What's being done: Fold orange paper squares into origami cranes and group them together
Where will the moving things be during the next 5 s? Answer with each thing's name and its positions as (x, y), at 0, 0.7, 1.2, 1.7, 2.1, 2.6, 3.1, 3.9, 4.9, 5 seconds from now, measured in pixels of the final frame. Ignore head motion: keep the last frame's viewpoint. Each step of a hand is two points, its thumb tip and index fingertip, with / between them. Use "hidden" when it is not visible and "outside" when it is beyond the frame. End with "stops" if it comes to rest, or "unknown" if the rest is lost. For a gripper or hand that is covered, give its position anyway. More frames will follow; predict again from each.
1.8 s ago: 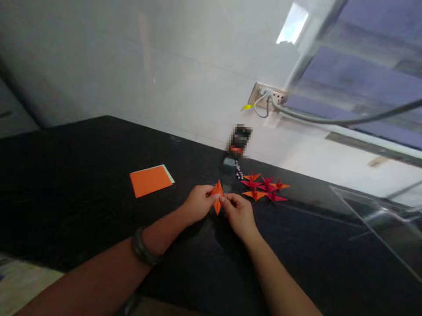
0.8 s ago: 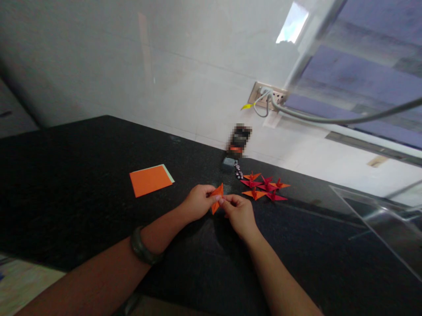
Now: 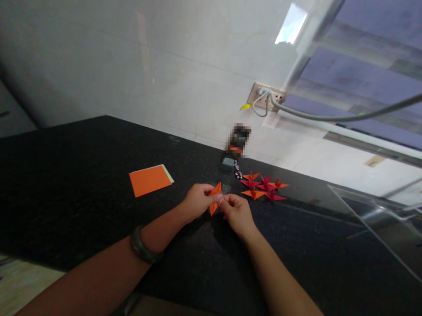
partly folded orange paper crane: (216, 198) (214, 199) (221, 189) (215, 189) (219, 195) (218, 192) (219, 193) (219, 196) stops
left hand: (223, 197)/(221, 198) (221, 197)/(219, 198) (221, 193)/(214, 186) (223, 192)/(221, 196) (221, 197)/(221, 200) (221, 198)/(224, 198) (221, 196)/(221, 198) (221, 199)/(223, 202) stops
right hand: (219, 198)/(221, 207) (219, 200)/(218, 207) (225, 195)/(223, 200) (222, 198)/(218, 202) (227, 194)/(224, 192) (226, 195)/(225, 194) (228, 196)/(224, 197) (226, 198)/(225, 202) (224, 194)/(225, 199) (225, 194)/(225, 199)

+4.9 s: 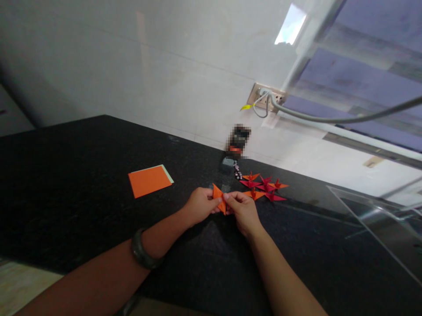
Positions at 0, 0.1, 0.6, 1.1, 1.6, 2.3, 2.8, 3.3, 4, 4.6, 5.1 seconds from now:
right hand: (224, 195)/(225, 200) (225, 194)/(225, 200) (224, 195)/(224, 202) (222, 196)/(225, 203) (220, 199)/(218, 204) (220, 199)/(221, 206) (222, 196)/(223, 200) (224, 195)/(225, 202) (220, 199)/(217, 204) stops

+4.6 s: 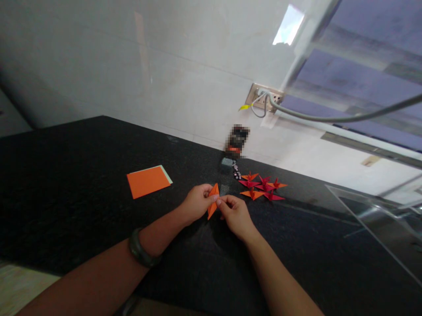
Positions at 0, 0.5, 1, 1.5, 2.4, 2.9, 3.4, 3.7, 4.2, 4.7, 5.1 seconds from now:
partly folded orange paper crane: (214, 200) (216, 201) (215, 199) (219, 194) (218, 192) (219, 191) stops
right hand: (217, 199)/(216, 206) (219, 198)/(218, 206) (219, 198)/(218, 204) (224, 193)/(225, 200) (222, 194)/(224, 199) (220, 194)/(221, 200) (222, 196)/(226, 204) (222, 196)/(223, 203) (224, 193)/(225, 197) stops

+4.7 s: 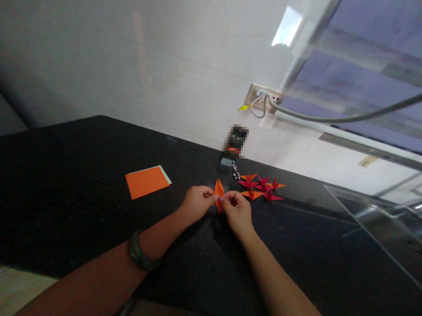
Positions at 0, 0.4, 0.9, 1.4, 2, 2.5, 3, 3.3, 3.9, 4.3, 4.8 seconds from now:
right hand: (221, 197)/(223, 198) (223, 195)/(222, 198) (220, 199)/(215, 197) (220, 200)/(215, 196) (221, 199)/(213, 198) (225, 196)/(227, 190) (225, 196)/(222, 199) stops

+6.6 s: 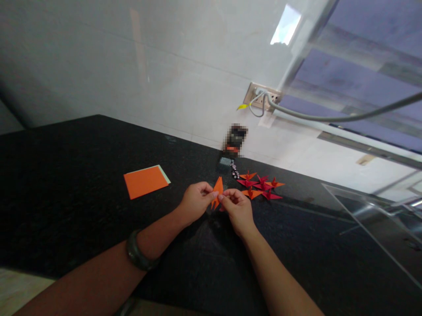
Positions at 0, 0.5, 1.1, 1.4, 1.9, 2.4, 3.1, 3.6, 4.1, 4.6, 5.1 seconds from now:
partly folded orange paper crane: (218, 192) (218, 193) (218, 194) (218, 193) (219, 197) (218, 197) (219, 196) (217, 196) (215, 195) (207, 184) (217, 192)
left hand: (219, 193)/(214, 196) (219, 194)/(215, 197) (219, 194)/(215, 197) (217, 195)/(212, 198) (222, 199)/(216, 202) (222, 197)/(220, 201) (223, 196)/(221, 198) (220, 192)/(214, 200) (218, 192)/(212, 200) (208, 180)/(204, 188) (220, 192)/(217, 201)
right hand: (220, 195)/(223, 195) (220, 196)/(222, 197) (220, 197)/(219, 195) (218, 197)/(219, 201) (222, 195)/(221, 201) (222, 195)/(221, 201) (224, 194)/(223, 199) (218, 196)/(217, 205) (217, 198)/(218, 206) (218, 199)/(218, 208) (214, 200)/(215, 207)

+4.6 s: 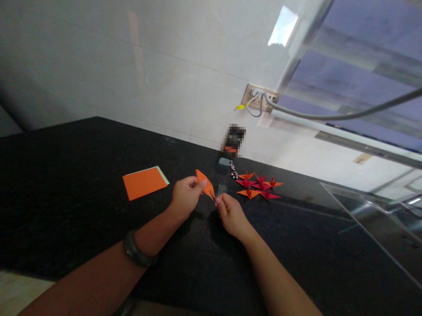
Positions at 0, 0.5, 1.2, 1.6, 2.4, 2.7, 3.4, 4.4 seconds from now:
partly folded orange paper crane: (206, 184) (215, 193) (204, 183) (218, 205) (223, 209) (218, 197) stops
left hand: (206, 180)/(203, 188) (219, 192)/(216, 201) (204, 178)/(200, 189) (223, 201)/(220, 205) (227, 211)/(220, 219) (221, 200)/(218, 207) (218, 203)/(215, 210) (220, 201)/(222, 209)
right hand: (217, 199)/(217, 208) (213, 200)/(213, 207) (215, 206)/(217, 213) (219, 197)/(220, 196) (228, 189)/(223, 199) (227, 191)/(227, 195) (221, 194)/(224, 193) (221, 198)/(217, 197)

